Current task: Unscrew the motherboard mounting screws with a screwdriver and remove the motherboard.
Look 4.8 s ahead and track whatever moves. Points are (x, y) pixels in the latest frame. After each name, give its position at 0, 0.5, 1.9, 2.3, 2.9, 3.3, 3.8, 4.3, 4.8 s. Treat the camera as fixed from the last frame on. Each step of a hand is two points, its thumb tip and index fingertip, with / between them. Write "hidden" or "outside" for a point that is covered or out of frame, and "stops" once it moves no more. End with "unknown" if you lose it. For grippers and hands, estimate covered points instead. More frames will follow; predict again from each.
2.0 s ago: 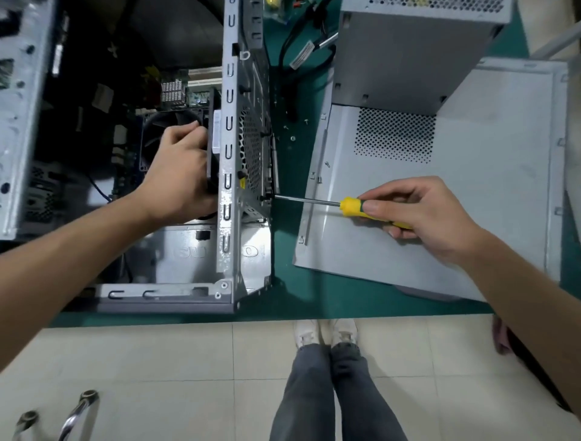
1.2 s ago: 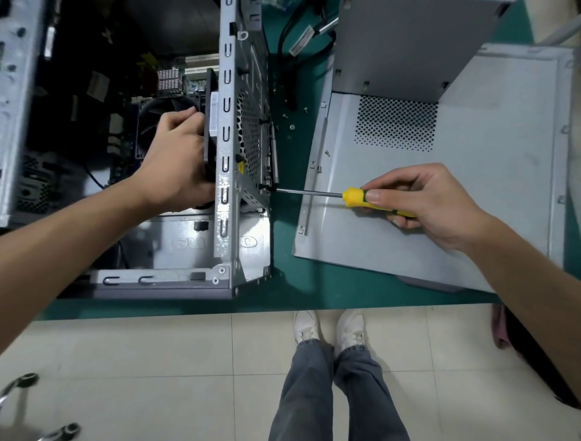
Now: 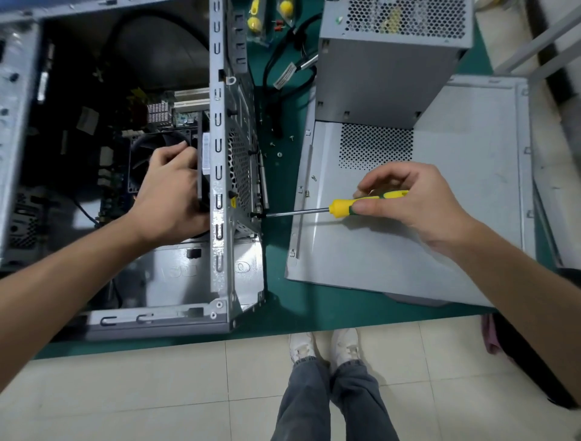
left hand: (228, 202)/(213, 200) (227, 204)/(211, 202) (228, 202)/(210, 202) (229, 198)/(210, 200) (228, 197)/(220, 191) (227, 197)/(215, 186) (231, 202)/(215, 198) stops
right hand: (354, 195)/(361, 190) (374, 184)/(375, 199) (374, 198)/(382, 176) (373, 195)/(379, 176) (378, 200)/(381, 177) (383, 197)/(384, 168) (379, 184)/(376, 175) (373, 173)/(368, 182) (376, 194)/(376, 172)

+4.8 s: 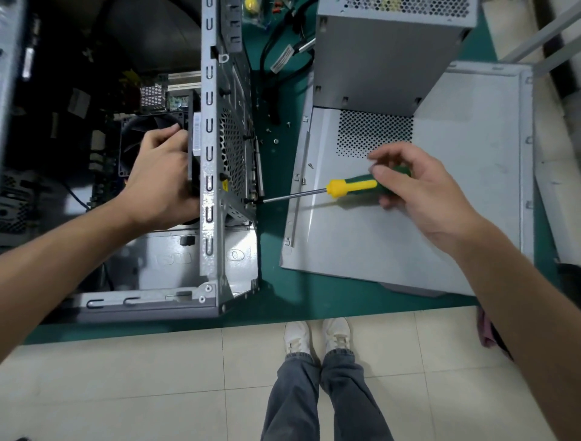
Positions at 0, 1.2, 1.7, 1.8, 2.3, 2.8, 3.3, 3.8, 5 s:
yellow and green screwdriver: (338, 188) (338, 190) (362, 183) (357, 171) (296, 170) (269, 170) (329, 150) (187, 5) outside
left hand: (223, 187)/(209, 187) (223, 188)/(206, 183) (221, 186)/(205, 184) (221, 188)/(206, 185) (220, 188)/(208, 182) (220, 189)/(209, 185) (227, 195)/(211, 187) (224, 200)/(210, 194) outside
right hand: (374, 181)/(374, 159) (377, 189)/(378, 163) (397, 175)/(389, 183) (388, 176)/(373, 189) (276, 206)/(283, 206) (263, 200)/(269, 209) (319, 167)/(326, 186) (172, 30)/(214, 46) outside/(130, 40)

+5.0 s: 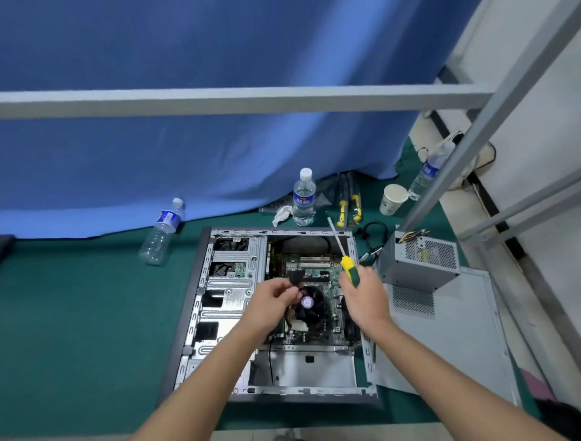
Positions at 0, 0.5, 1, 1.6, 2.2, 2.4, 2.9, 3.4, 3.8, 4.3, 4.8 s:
yellow and green screwdriver: (348, 264) (363, 251) (369, 237) (395, 231) (456, 232) (451, 233) (375, 253) (308, 272) (235, 262) (238, 256) (244, 259)
small black speaker with cable: (296, 289) (304, 255) (332, 265) (368, 258) (434, 247) stops
left hand: (292, 290)/(298, 296) (304, 261)/(312, 269) (322, 274)/(343, 282) (363, 263)/(365, 241) (367, 303)/(368, 256) (364, 302)/(366, 260) (366, 306)/(350, 270) (310, 298)/(310, 287) (240, 272)/(231, 284) (239, 266)/(233, 265) (244, 272)/(236, 263)
right hand: (342, 271)/(346, 281) (333, 279)/(344, 275) (336, 273)/(350, 263) (373, 255)/(385, 251) (431, 249)/(447, 250) (432, 245)/(446, 247) (369, 262)/(372, 270) (295, 277)/(297, 280) (330, 267)/(335, 245) (339, 279)/(340, 261) (340, 284)/(343, 267)

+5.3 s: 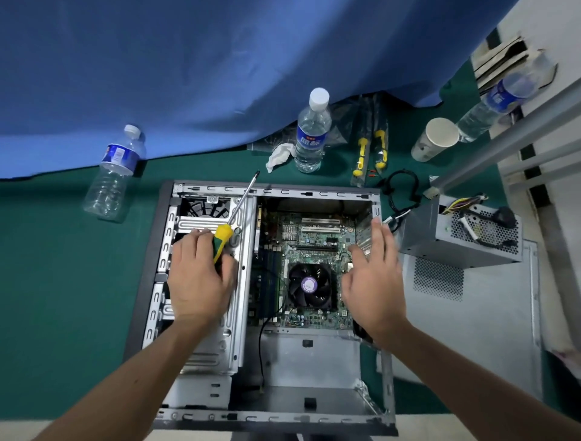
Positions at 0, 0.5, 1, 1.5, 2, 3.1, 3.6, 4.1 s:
right hand: (355, 274)/(358, 254) (348, 260)/(339, 257) (340, 257)/(339, 248) (342, 245)/(337, 246) (345, 246)/(343, 249) (338, 244)/(335, 247) (341, 254)/(333, 247) (342, 251)/(332, 252)

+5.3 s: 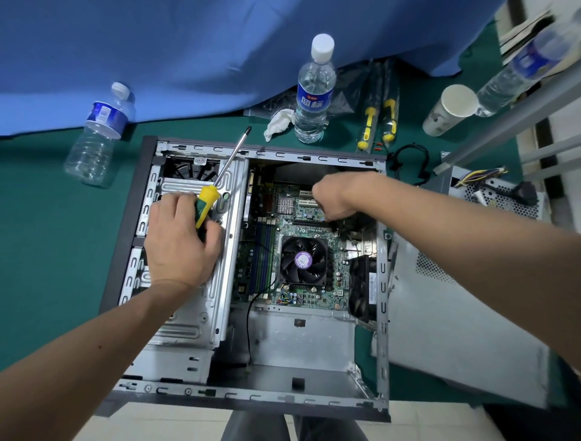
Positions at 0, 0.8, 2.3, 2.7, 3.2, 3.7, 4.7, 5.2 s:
yellow and green screwdriver: (209, 195) (209, 194) (211, 196) (212, 196) (206, 189) (215, 148) stops
fan cable with white connector: hidden hidden (327, 245) (342, 257) hidden hidden hidden hidden
left hand: (207, 217)/(194, 211) (207, 218)/(193, 210) (208, 219)/(195, 209) (207, 219)/(197, 207) (202, 207)/(195, 203) (214, 164)/(202, 153) (215, 172)/(203, 157) (215, 173)/(203, 155)
right hand: (329, 213)/(337, 209) (340, 223)/(334, 226) (338, 233)/(326, 238) (339, 233)/(336, 241) (333, 230)/(318, 225) (342, 229)/(338, 236) (333, 189)/(344, 199) (334, 188)/(343, 197)

